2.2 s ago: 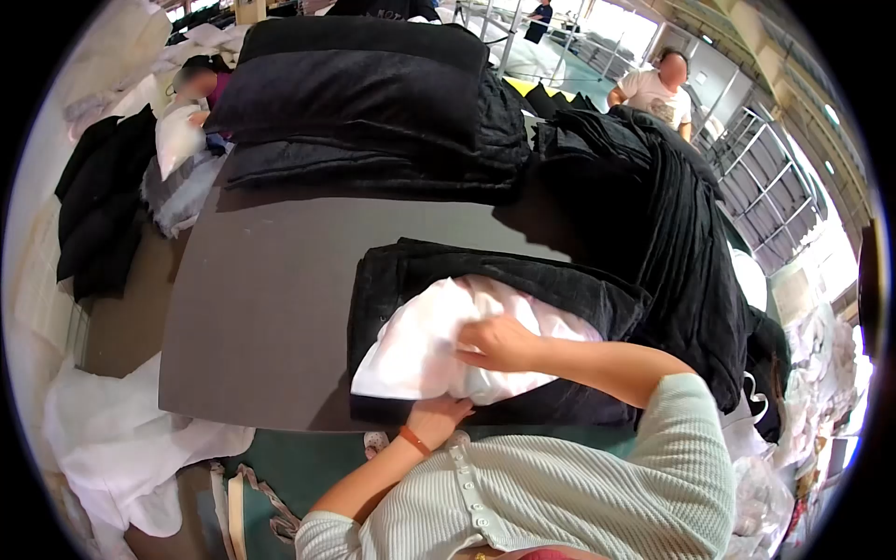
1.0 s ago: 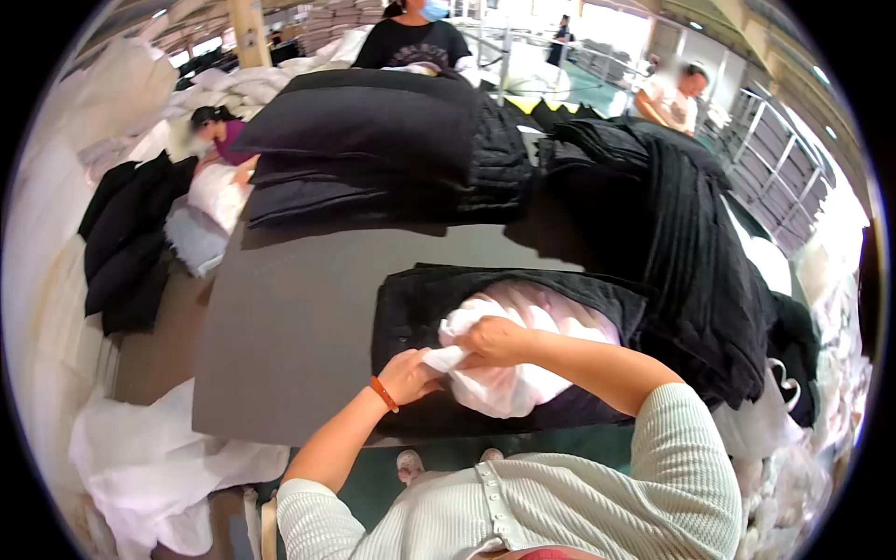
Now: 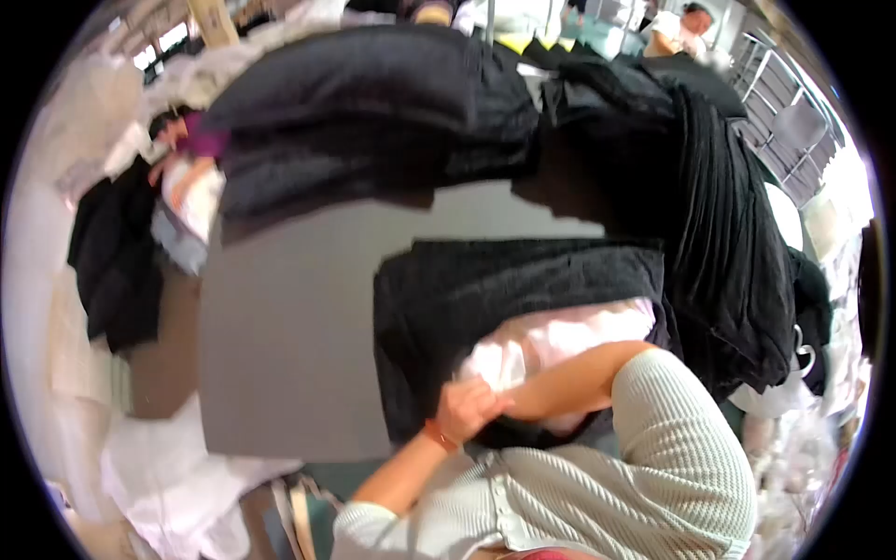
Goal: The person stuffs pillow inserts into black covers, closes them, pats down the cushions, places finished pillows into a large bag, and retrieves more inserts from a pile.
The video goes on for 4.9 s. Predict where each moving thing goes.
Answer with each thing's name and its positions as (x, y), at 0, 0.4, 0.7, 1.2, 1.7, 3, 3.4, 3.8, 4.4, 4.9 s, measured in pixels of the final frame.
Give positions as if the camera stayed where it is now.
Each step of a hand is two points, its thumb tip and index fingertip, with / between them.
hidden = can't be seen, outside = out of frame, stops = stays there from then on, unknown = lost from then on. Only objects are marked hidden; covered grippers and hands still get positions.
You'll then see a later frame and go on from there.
white pillow insert: (549, 347) (548, 324) (567, 326) (534, 311) (534, 313) (516, 350) (581, 323) (597, 344) stops
black velvet pillow cover: (515, 315) (487, 339) (476, 345) (444, 371) (444, 388) (498, 386) (484, 394) (482, 391) (488, 383) (492, 380)
left hand: (511, 401)/(481, 410) (487, 386)/(458, 392) (516, 387)/(496, 388) (505, 401)/(493, 380) (527, 408)/(523, 406) (477, 362)/(471, 358) (469, 350)/(464, 352) (473, 358)/(467, 353) (468, 353)/(464, 361) (479, 356)/(472, 359)
right hand: (455, 419)/(448, 418) (497, 395)/(480, 391) (517, 411)/(485, 395) (472, 378)/(441, 349) (493, 392)/(482, 390) (457, 331)/(438, 322) (469, 367)/(460, 361) (472, 342)/(461, 338) (483, 366)/(482, 351) (489, 363)/(494, 352)

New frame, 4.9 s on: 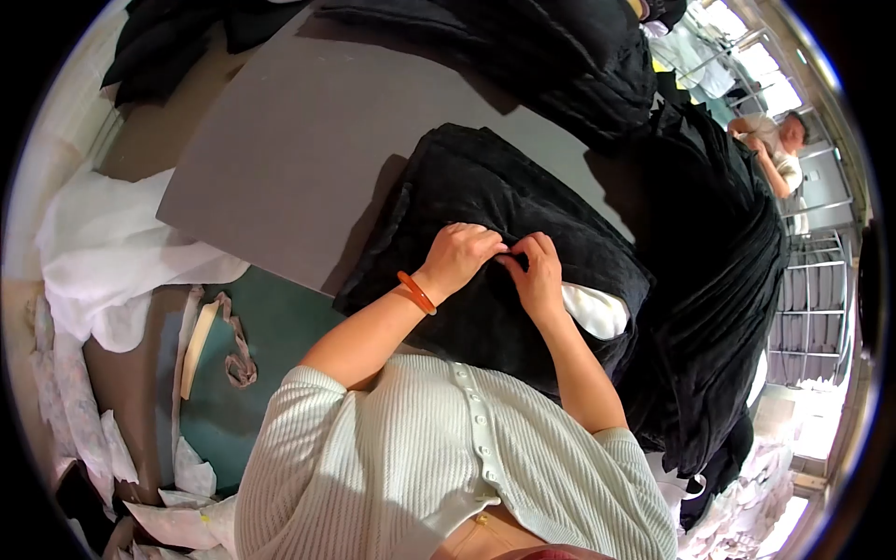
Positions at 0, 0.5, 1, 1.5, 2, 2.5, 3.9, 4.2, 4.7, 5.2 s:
black velvet pillow cover: (497, 277) (501, 273) (521, 274) (535, 291) (545, 287) (540, 288) (525, 283) (557, 310) (588, 348) (600, 368)
left hand: (502, 247)/(492, 246) (423, 226)/(411, 217) (429, 219)/(420, 224) (439, 204)/(442, 206) (454, 199)/(456, 206) (473, 221)/(456, 231) (419, 218)/(431, 204) (411, 212)/(426, 200) (583, 316)/(606, 313) (641, 351)/(643, 357)
right hand: (502, 261)/(515, 253) (515, 257)/(529, 258) (514, 261)/(529, 259) (523, 267)/(539, 268) (527, 268)/(543, 269) (520, 268)/(538, 269) (537, 263)/(545, 280) (650, 357)/(645, 364) (625, 370)/(614, 371) (622, 367)/(612, 369)

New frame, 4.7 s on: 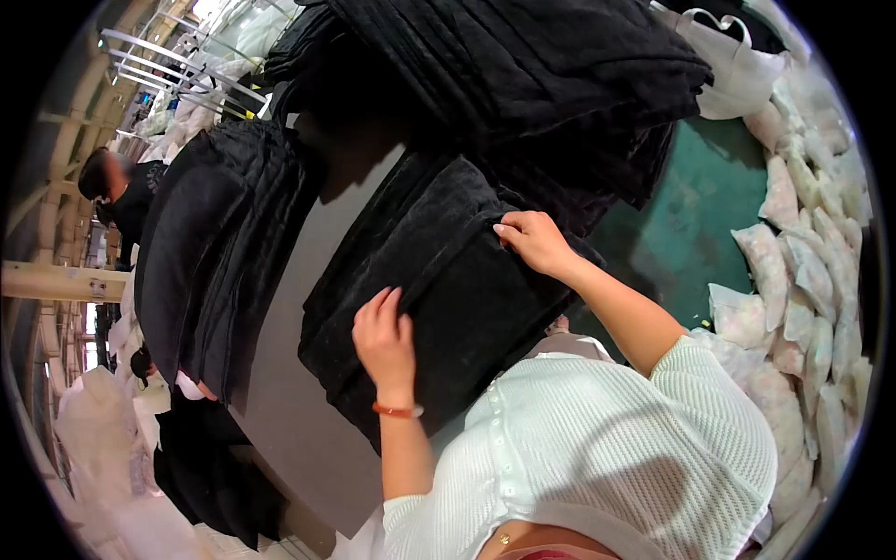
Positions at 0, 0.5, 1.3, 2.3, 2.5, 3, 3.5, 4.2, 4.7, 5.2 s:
black velvet pillow cover: (455, 287) (481, 273) (486, 265) (419, 278) (419, 281) (424, 293) (418, 312) (415, 328) (386, 327) (391, 347)
left hand: (400, 316)/(396, 292) (472, 205)/(483, 199) (495, 217)/(501, 214) (480, 230)/(480, 227) (479, 231)/(479, 230) (478, 236)/(477, 236) (482, 242)/(481, 241) (376, 334)/(341, 324) (298, 405)/(298, 406) (342, 434)/(334, 418)
right hand: (497, 226)/(503, 235) (501, 221)/(506, 230) (514, 228)/(514, 219) (490, 229)/(497, 221) (496, 226)/(501, 213) (500, 227)/(495, 206) (504, 226)/(497, 202) (463, 256)/(431, 228) (467, 194)/(469, 165) (517, 213)/(498, 219)

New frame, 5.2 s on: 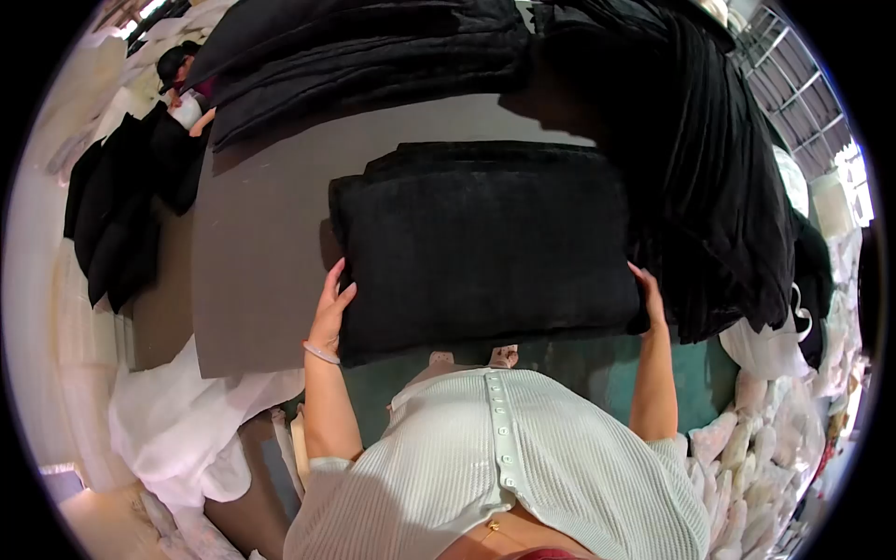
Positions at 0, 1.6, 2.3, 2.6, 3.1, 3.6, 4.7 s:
black velvet pillow cover: (487, 255) (465, 328) (462, 329) (463, 329) (465, 329) (467, 329) (479, 258)
left hand: (349, 280)/(347, 259) (405, 269)/(390, 241) (409, 268)/(389, 240) unknown
right hand: (649, 270)/(628, 259) (581, 278)/(608, 255) (582, 273)/(608, 252) unknown

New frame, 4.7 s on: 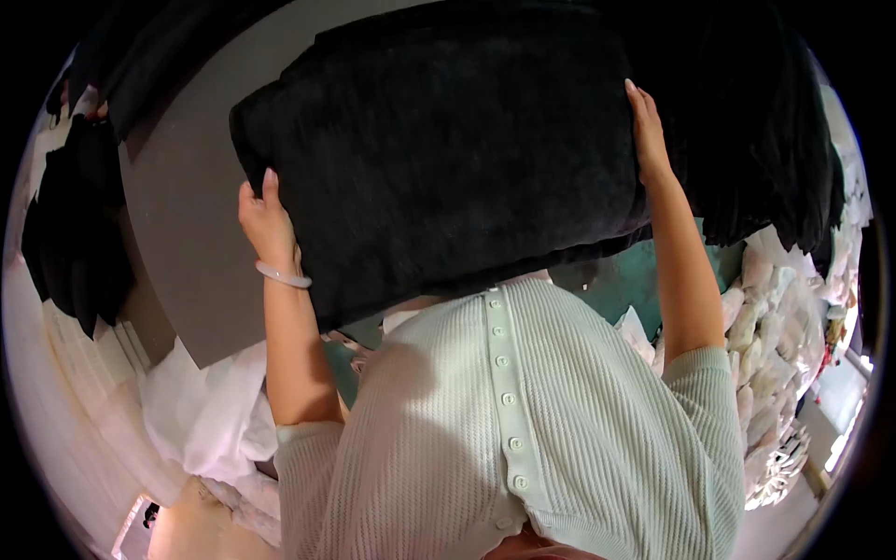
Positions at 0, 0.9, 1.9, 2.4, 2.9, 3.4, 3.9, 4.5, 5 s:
black velvet pillow cover: (448, 161) (524, 156) (514, 158) (515, 158) (452, 164) (495, 172) (486, 156) (464, 161) (470, 163)
left hand: (269, 170)/(276, 178) (280, 193)/(273, 188) (283, 201)/(277, 197) (283, 198)/(278, 194) (282, 198)/(278, 195) (278, 201)/(275, 199) (279, 203)/(285, 202) (301, 252)/(309, 264) (321, 313)/(339, 316)
right hand: (627, 82)/(628, 87) (614, 93)/(633, 84) (604, 94)/(628, 80) (601, 94)/(626, 80) unknown

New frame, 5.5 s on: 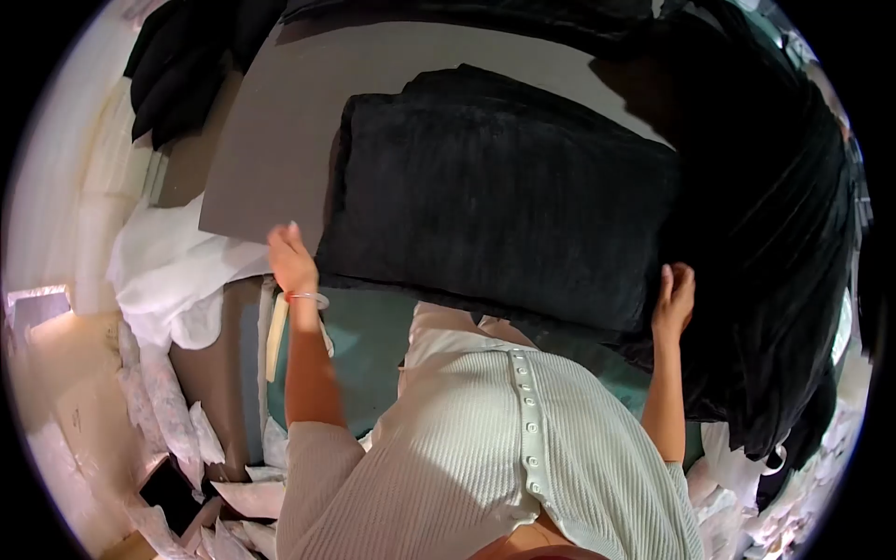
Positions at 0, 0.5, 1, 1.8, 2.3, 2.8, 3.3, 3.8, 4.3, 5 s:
left hand: (298, 223)/(288, 222) (463, 194)/(446, 145) (468, 176)/(460, 126) unknown
right hand: (667, 264)/(673, 263) (475, 240)/(489, 182) (487, 212)/(501, 160) outside/(349, 542) outside (701, 240)/(644, 142) (686, 256)/(643, 167) (673, 268)/(637, 186) (683, 269)/(651, 197) (561, 222)/(587, 187)

